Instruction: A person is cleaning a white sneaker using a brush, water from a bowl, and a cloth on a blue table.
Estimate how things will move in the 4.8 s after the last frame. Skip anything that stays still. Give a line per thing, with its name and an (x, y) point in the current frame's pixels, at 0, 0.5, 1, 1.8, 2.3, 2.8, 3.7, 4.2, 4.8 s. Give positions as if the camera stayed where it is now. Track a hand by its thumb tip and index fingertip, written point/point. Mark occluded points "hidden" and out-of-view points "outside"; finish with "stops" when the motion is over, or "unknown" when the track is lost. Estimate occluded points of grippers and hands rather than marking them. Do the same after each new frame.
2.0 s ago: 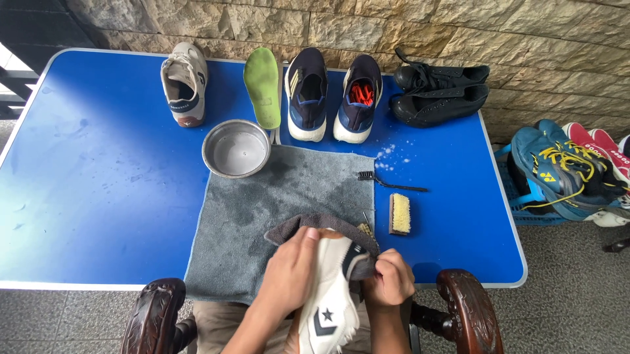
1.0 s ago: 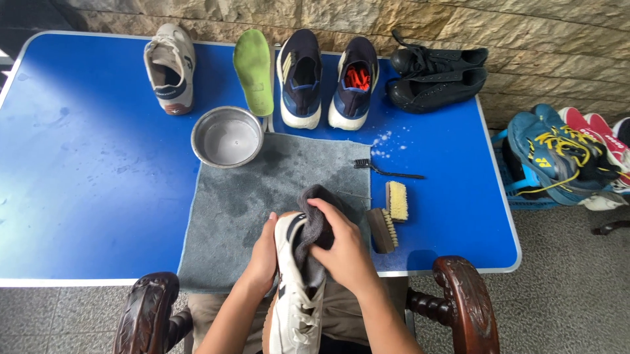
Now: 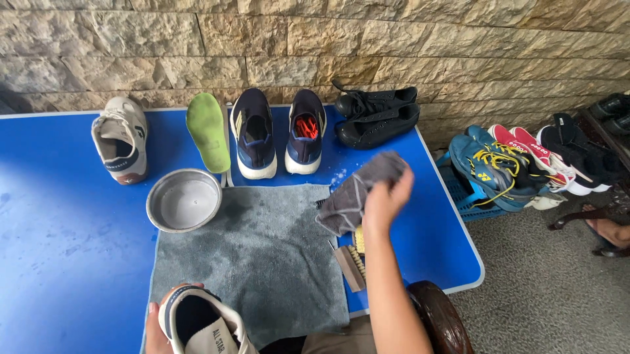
white sneaker with black star logo: (205, 326) (215, 319) (205, 339) (239, 345) outside outside (268, 351) (267, 347) (259, 347)
dark gray cloth: (358, 192) (336, 196) (363, 160) (274, 216) stops
left hand: (155, 301)/(197, 286) (167, 296)/(190, 296) (163, 313)/(187, 299) (172, 305)/(196, 285) (208, 292)/(235, 276) (195, 297)/(226, 293) (215, 280)/(243, 280) (210, 281)/(237, 274) (208, 278)/(232, 279)
right hand: (381, 169)/(395, 157) (344, 191)/(329, 180) (381, 159)/(384, 138) (340, 270)/(344, 243) (262, 333)/(248, 308) (282, 342)/(290, 336) (299, 320)/(291, 306) (306, 312)/(304, 312) (299, 324)/(299, 310)

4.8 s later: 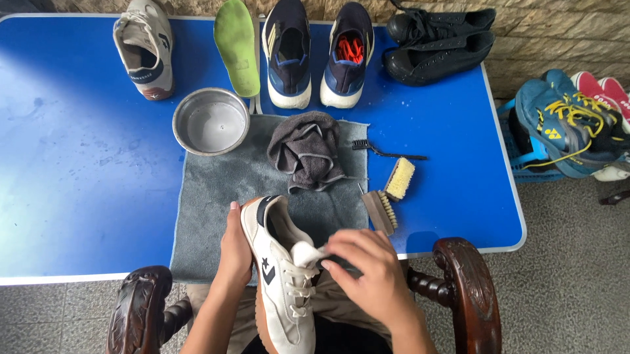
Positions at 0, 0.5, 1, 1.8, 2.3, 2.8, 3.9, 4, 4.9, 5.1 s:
white sneaker with black star logo: (281, 276) (286, 278) (278, 278) (275, 283) (269, 281) (268, 284) (259, 298) (266, 299) (276, 290) (275, 283)
gray-brown wooden block brush: (380, 211) (377, 211) (397, 201) (319, 160) (216, 114) (212, 111) (291, 217) (288, 233) (305, 242) (314, 232)
left hand: (234, 205)/(257, 209) (244, 208)/(269, 208) (233, 207)/(258, 200) (227, 219)/(263, 215) (227, 239)/(252, 221) (241, 266)/(288, 271) (239, 273)/(276, 276) (251, 274)/(284, 277) (263, 271)/(293, 272) (262, 266)/(284, 251)
right hand: (324, 263)/(326, 250) (365, 227)/(382, 210) (407, 210)/(409, 201) (318, 172)/(326, 148) (217, 123)/(221, 106) (210, 110)/(219, 101) (304, 233)/(285, 212) (298, 244)/(282, 229) (322, 254)/(305, 237) (323, 247)/(310, 228)

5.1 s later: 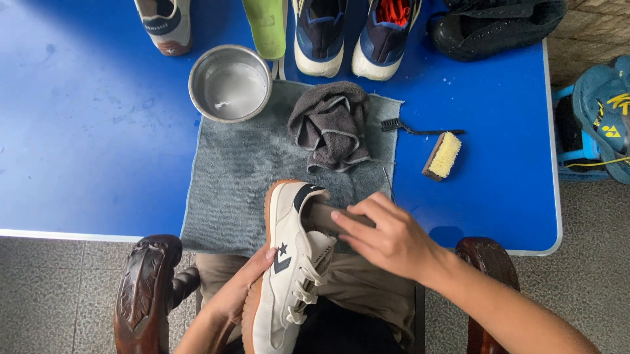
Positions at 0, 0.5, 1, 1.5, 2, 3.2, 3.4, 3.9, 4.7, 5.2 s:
white sneaker with black star logo: (287, 267) (266, 200) (273, 223) (302, 235) (292, 239) (292, 260) (293, 260) (290, 262) (299, 268) (300, 269)
gray-brown wooden block brush: (335, 219) (340, 163) (335, 189) (347, 217) (357, 178) (342, 204) (345, 197) (344, 215) (352, 232) (346, 211)
left hand: (276, 249)/(300, 234) (264, 189)/(288, 177) (261, 198)/(291, 199) (285, 198)/(319, 193) (243, 186)/(271, 167) (274, 187)/(307, 184) (275, 189)/(310, 186) (276, 190)/(290, 179) (289, 196)/(299, 200) (290, 195)/(303, 202)
right hand: (342, 235)/(332, 215) (345, 185)/(339, 172) (340, 208)/(333, 193) (332, 231)/(331, 218) (359, 194)/(361, 174) (351, 217)/(345, 202) (353, 211)/(348, 196) (353, 225)/(344, 211) (359, 239)/(346, 224) (352, 221)/(345, 208)

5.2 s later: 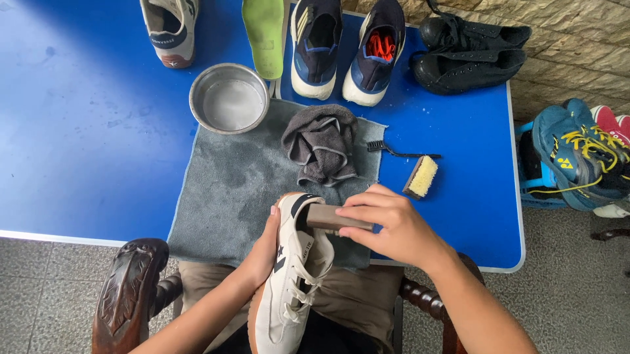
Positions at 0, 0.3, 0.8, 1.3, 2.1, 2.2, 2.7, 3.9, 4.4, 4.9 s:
white sneaker with black star logo: (290, 273) (292, 280) (291, 280) (291, 279) (297, 276) (298, 280) (295, 284) (283, 253) (283, 225) (291, 236)
gray-brown wooden block brush: (337, 218) (341, 223) (338, 229) (355, 249) (346, 224) (340, 248) (345, 255) (342, 221) (345, 211) (334, 224)
left hand: (285, 202)/(295, 211) (294, 201)/(305, 207) (289, 202)/(299, 217) (293, 203)/(301, 224) (309, 202)/(310, 212) (313, 200)/(313, 208) (308, 204)/(308, 220) (290, 183)/(298, 197) (296, 161)/(303, 183) (311, 166)/(309, 183)
right hand: (341, 228)/(336, 215) (348, 230)/(342, 219) (343, 239)/(338, 227) (358, 258)/(348, 244) (349, 239)/(341, 226) (345, 260)/(338, 248) (348, 268)/(340, 254) (345, 231)/(340, 219) (348, 219)/(343, 207) (328, 221)/(322, 212)

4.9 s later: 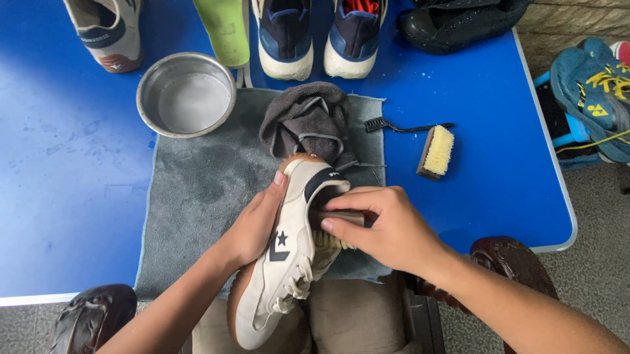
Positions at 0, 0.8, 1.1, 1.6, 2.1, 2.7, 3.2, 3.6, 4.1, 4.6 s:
white sneaker with black star logo: (285, 249) (287, 266) (274, 267) (271, 248) (265, 243) (267, 245) (268, 249) (266, 247) (260, 251) (263, 246)
gray-brown wooden block brush: (340, 224) (342, 223) (353, 242) (345, 205) (329, 201) (336, 225) (340, 209) (338, 221) (330, 233) (333, 203)
left hand: (293, 149)/(300, 177) (303, 168)/(324, 174) (301, 175)/(305, 202) (296, 154)/(292, 187) (285, 153)/(287, 186) (283, 165)/(298, 179) (289, 166)/(300, 199) (290, 167)/(286, 187) (307, 160)/(293, 193) (304, 160)/(288, 190)
right hand: (331, 221)/(321, 211) (339, 226)/(334, 207) (358, 249)/(338, 228) (351, 216)/(338, 206) (342, 215)/(332, 206) (343, 243)/(332, 220) (343, 228)/(338, 209) (340, 240)/(334, 219) (336, 245)/(328, 233) (339, 216)/(334, 204)

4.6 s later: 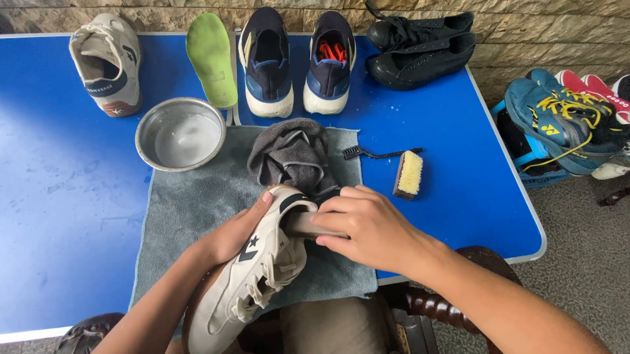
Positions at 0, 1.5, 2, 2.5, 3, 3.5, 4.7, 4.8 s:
gray-brown wooden block brush: (312, 225) (316, 254) (312, 265) (315, 270) (309, 239) (325, 257) (328, 238) (318, 254)
left hand: (284, 187)/(274, 218) (266, 199)/(271, 227) (271, 203)/(278, 235) (275, 207)/(283, 233) (269, 201)/(284, 230) (282, 194)/(275, 218) (265, 197)/(282, 225) (266, 197)/(285, 228)
right hand: (318, 237)/(313, 226) (311, 269)/(305, 251) (300, 277)/(298, 265) (303, 281)/(308, 271) (311, 253)/(303, 240) (326, 267)/(317, 257) (331, 254)/(327, 235) (318, 270)/(310, 251)

